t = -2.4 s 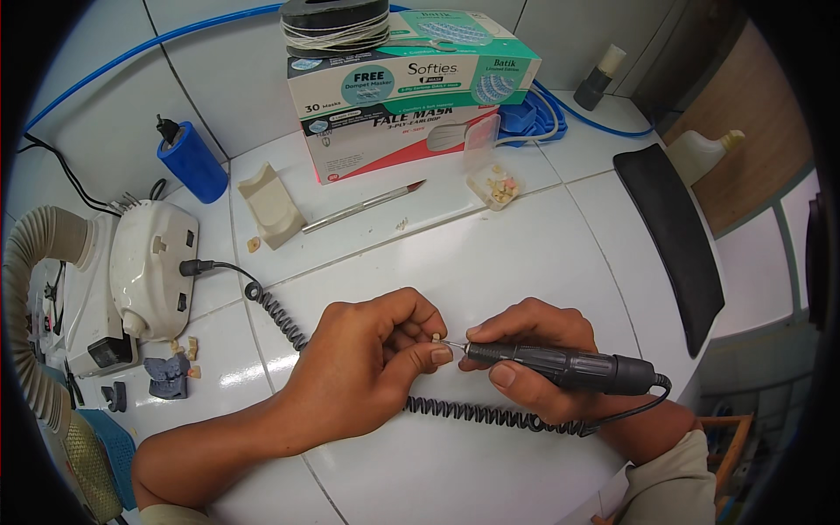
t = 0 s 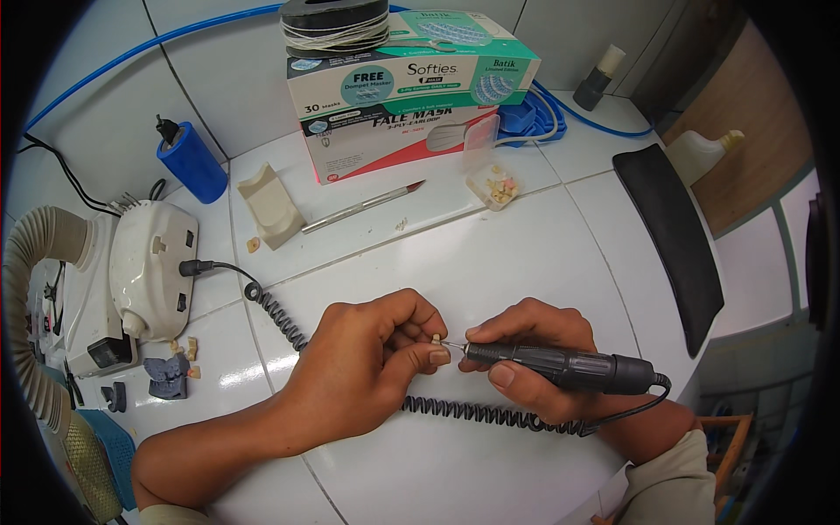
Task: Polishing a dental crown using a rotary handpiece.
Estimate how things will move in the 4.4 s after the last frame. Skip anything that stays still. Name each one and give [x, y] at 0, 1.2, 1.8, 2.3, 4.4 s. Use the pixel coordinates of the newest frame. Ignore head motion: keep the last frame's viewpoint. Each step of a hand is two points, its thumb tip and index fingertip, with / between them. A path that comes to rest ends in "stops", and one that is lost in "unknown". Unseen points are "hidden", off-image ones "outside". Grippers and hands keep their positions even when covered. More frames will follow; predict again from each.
black rotary handpiece with coiled cord: [559, 365] [568, 330] [564, 334] [583, 374] [575, 366]
left hand: [435, 352]/[434, 342] [441, 337]/[435, 321] [440, 345]/[433, 326] [450, 367]/[440, 346] unknown
right hand: [490, 372]/[477, 338] [516, 321]/[487, 294] [505, 341]/[478, 312] [525, 387]/[504, 343] [515, 382]/[494, 346]

